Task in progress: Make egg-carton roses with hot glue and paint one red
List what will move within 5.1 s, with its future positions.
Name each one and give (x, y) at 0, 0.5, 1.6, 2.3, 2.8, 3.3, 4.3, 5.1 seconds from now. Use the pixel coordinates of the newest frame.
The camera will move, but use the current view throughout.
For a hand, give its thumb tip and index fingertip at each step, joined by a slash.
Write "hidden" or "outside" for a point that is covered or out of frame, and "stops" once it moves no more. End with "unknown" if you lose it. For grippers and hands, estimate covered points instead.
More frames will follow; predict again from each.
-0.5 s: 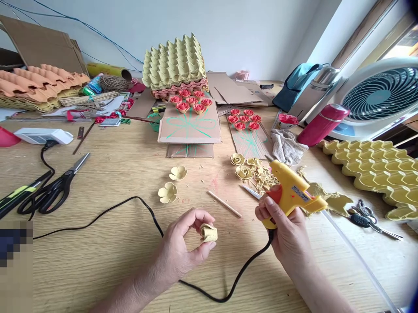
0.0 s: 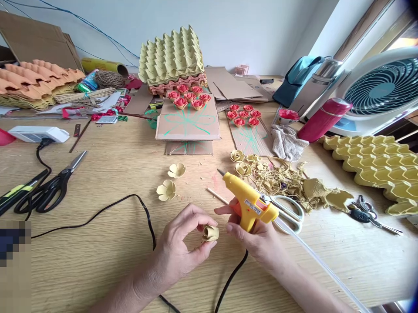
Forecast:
yellow hot glue gun: (248, 198) (244, 200) (236, 206) (295, 183) (289, 181) (244, 201) (257, 194) (251, 198)
rolled yellow egg-carton rosebud: (210, 233) (207, 228) (212, 236) (204, 222) (202, 218) (212, 231) (204, 224) (203, 230)
left hand: (206, 234)/(217, 230) (203, 232)/(207, 226) (211, 237)/(215, 231) (204, 226)/(206, 219) (202, 223)/(204, 216) (210, 234)/(215, 231) (205, 228)/(207, 222) (203, 229)/(205, 231)
right hand: (223, 224)/(225, 212) (224, 225)/(227, 215) (222, 234)/(220, 224) (269, 193)/(275, 188) (259, 194)/(266, 187) (219, 223)/(223, 218) (240, 203)/(237, 202) (233, 209)/(234, 209)

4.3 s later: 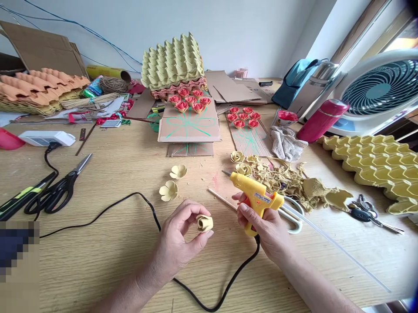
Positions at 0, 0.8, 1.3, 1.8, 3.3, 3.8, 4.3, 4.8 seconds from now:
yellow hot glue gun: (257, 194) (251, 197) (256, 196) (251, 204) (260, 198) (253, 199) (251, 200) (284, 189)
rolled yellow egg-carton rosebud: (205, 223) (204, 229) (204, 226) (214, 233) (212, 237) (204, 237) (210, 238) (205, 220)
left hand: (206, 227)/(209, 221) (205, 229)/(206, 230) (205, 228)/(207, 227) (220, 246)/(222, 234) (216, 250)/(219, 238) (214, 250)/(215, 238) (218, 252)/(218, 238) (209, 230)/(210, 221)
right hand: (240, 203)/(237, 202) (233, 208)/(235, 208) (240, 206)/(238, 204) (238, 219)/(235, 218) (238, 206)/(242, 205) (233, 212)/(235, 207) (233, 212)/(233, 208) (258, 193)/(261, 189)

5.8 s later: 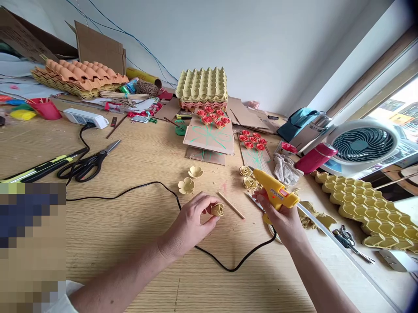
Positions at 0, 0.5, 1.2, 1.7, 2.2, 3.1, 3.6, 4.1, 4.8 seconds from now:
yellow hot glue gun: (274, 190) (273, 190) (274, 193) (274, 195) (274, 194) (281, 192) (265, 195) (257, 203) (255, 202)
rolled yellow egg-carton rosebud: (217, 210) (213, 208) (219, 200) (219, 191) (219, 187) (220, 180) (216, 192) (215, 190) (213, 187)
left hand: (213, 214)/(221, 209) (217, 217)/(218, 208) (236, 205)/(236, 200) (227, 193)/(228, 197) (247, 199)/(246, 204) (231, 186)/(229, 183) (221, 199)/(222, 192) (216, 194)/(220, 188) (220, 189)/(216, 184)
right hand: (257, 194)/(257, 194) (257, 194)/(255, 191) (258, 198)/(252, 193) (259, 196)/(252, 190) (260, 196)/(254, 192) (265, 194)/(259, 196) (256, 204)/(247, 204) (256, 210)/(242, 200) (260, 209)/(239, 210)

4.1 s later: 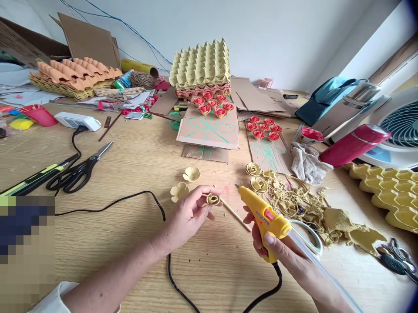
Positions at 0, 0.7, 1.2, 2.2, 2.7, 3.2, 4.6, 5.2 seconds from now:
yellow hot glue gun: (266, 218) (264, 219) (265, 229) (267, 230) hidden hidden (265, 232) (268, 231)
rolled yellow egg-carton rosebud: (213, 199) (210, 196) (211, 199) (210, 198) (204, 194) (205, 196) (211, 201) (211, 200)
left hand: (213, 204)/(218, 196) (217, 200)/(214, 191) (210, 206)/(212, 196) (210, 205)/(208, 196) (210, 196)/(212, 187) (204, 196)/(211, 184) (210, 210)/(216, 192) (210, 209)/(215, 193)
right hand: (265, 232)/(248, 210) (271, 233)/(243, 226) (274, 246)/(248, 244) (278, 242)/(250, 244) unknown

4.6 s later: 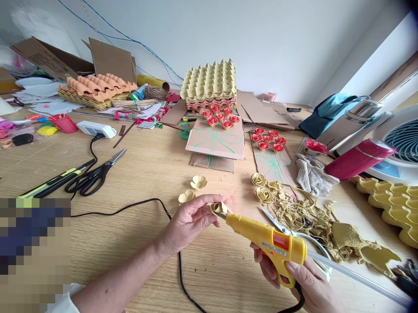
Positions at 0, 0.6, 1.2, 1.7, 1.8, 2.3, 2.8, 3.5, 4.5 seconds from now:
yellow hot glue gun: (273, 243) (275, 243) (273, 242) (275, 242) (275, 242) (259, 239) (299, 206) (275, 219) (214, 162)
rolled yellow egg-carton rosebud: (219, 209) (220, 208) (218, 207) (218, 207) (217, 206) (215, 204) (204, 199) (199, 191) (208, 206)
left hand: (219, 218)/(224, 201) (218, 217)/(225, 201) (215, 214)/(225, 203) (216, 214)/(222, 200) (216, 214)/(221, 198) (213, 209)/(217, 199) (203, 202)/(206, 192) (198, 193)/(200, 185) (204, 208)/(213, 201)
right hand: (284, 257)/(256, 252) (286, 255)/(258, 250) (283, 254)/(258, 251) (286, 253)/(254, 245) (286, 255)/(255, 248) (272, 254)/(254, 257) (304, 210)/(283, 208) (274, 228)/(278, 238) (215, 171)/(219, 166)

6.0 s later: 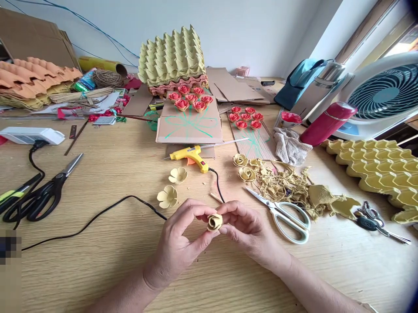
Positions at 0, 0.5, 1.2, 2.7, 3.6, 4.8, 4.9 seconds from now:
rolled yellow egg-carton rosebud: (215, 223) (215, 224) (216, 234) (216, 233) (214, 228) (182, 243) (160, 238)
left hand: (217, 224)/(217, 220) (218, 225)/(217, 221) (214, 233)/(216, 226) (218, 233)/(216, 229) (216, 235)/(212, 231) (184, 250)/(185, 240) (162, 241)/(164, 232)
right hand: (219, 229)/(216, 219) (221, 232)/(218, 219) (222, 237)/(216, 224) (225, 240)/(219, 227) (219, 244)/(218, 228) (207, 253)/(201, 240) (211, 239)/(206, 235)

